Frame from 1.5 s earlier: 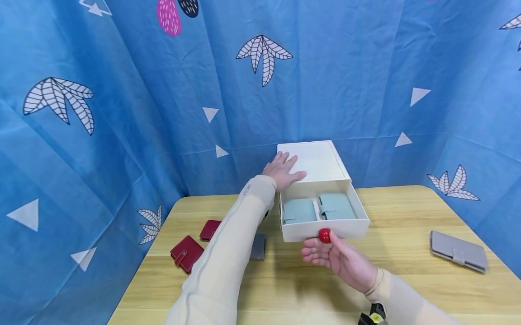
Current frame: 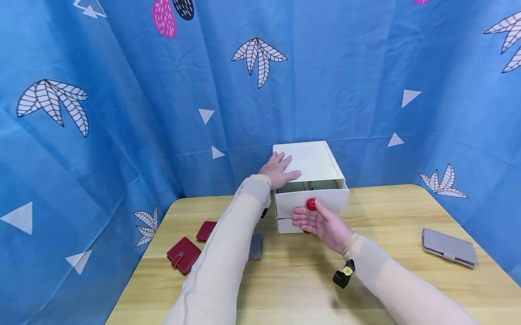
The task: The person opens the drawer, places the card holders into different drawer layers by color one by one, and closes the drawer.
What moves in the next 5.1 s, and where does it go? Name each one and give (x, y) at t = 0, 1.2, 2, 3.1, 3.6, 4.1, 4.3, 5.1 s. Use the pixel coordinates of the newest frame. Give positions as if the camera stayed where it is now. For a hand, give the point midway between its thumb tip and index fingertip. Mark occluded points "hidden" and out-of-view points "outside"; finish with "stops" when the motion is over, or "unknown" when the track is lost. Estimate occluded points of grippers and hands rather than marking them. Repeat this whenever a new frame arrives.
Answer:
white drawer with red knob: (313, 200) (310, 191) stops
white drawer with red knob: hidden (305, 206) (305, 206) (305, 206) (305, 206) (316, 198) (314, 195) (314, 200)
right hand: (302, 206) (300, 195) (300, 193) (311, 210) (309, 218) (302, 213) stops

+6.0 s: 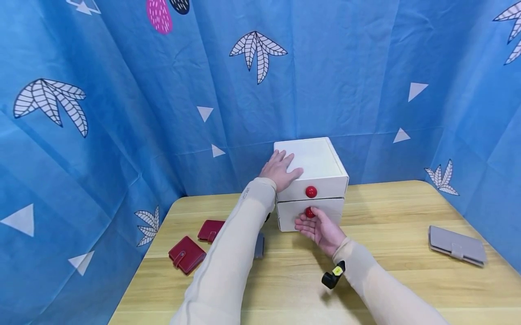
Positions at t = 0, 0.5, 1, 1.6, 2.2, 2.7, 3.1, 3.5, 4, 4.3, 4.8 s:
white drawer with red knob: (310, 209) (312, 212) (314, 217) (316, 222) (317, 227) stops
right hand: (303, 213) (304, 219) (306, 227) (310, 240) (312, 250) (313, 256) (313, 255) (316, 258) (342, 266) (368, 252) (406, 231)

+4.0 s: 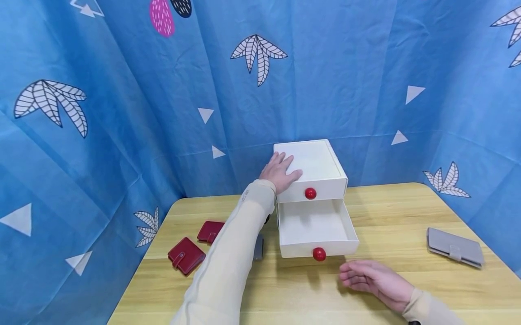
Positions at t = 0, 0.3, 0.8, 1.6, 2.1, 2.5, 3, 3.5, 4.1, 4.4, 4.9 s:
light gray card holder: (455, 247) (455, 247) (455, 247) (455, 247) (446, 243) (448, 243) (432, 239) (401, 231) (374, 226) stops
right hand: (343, 270) (368, 256) (407, 234) (439, 237) (440, 242) (440, 244) (424, 239) (393, 233) (368, 229) stops

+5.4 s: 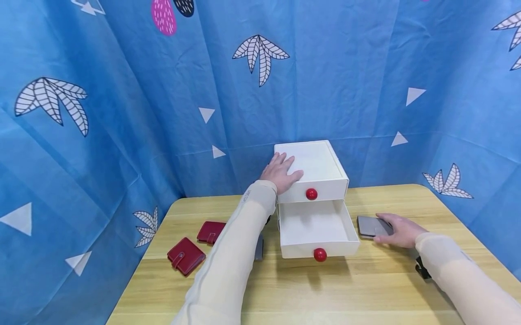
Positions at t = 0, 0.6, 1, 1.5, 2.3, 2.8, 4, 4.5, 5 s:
light gray card holder: (378, 227) (379, 230) (374, 233) (367, 234) stops
right hand: (373, 227) (377, 230) (376, 236) (371, 243) (370, 227) (370, 228) (365, 233) stops

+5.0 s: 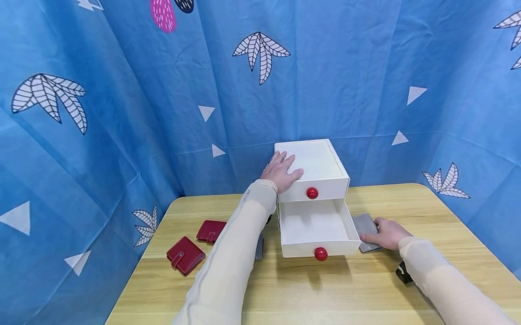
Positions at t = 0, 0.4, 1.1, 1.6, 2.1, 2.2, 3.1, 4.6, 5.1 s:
right hand: (365, 233) (364, 233) (370, 234) (366, 226) (362, 227) (362, 227) (361, 231) (364, 228) (369, 223)

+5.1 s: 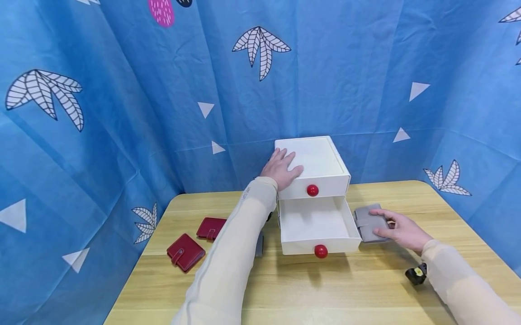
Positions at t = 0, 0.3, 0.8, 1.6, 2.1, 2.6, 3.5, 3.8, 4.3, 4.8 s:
light gray card holder: (372, 224) (375, 219) (381, 208) (372, 203) (357, 205) (344, 212) (325, 215) (318, 217) (311, 221) (304, 223)
right hand: (370, 221) (374, 217) (381, 207) (372, 202) (356, 203) (343, 210) (325, 214) (319, 215) (310, 220) (302, 223)

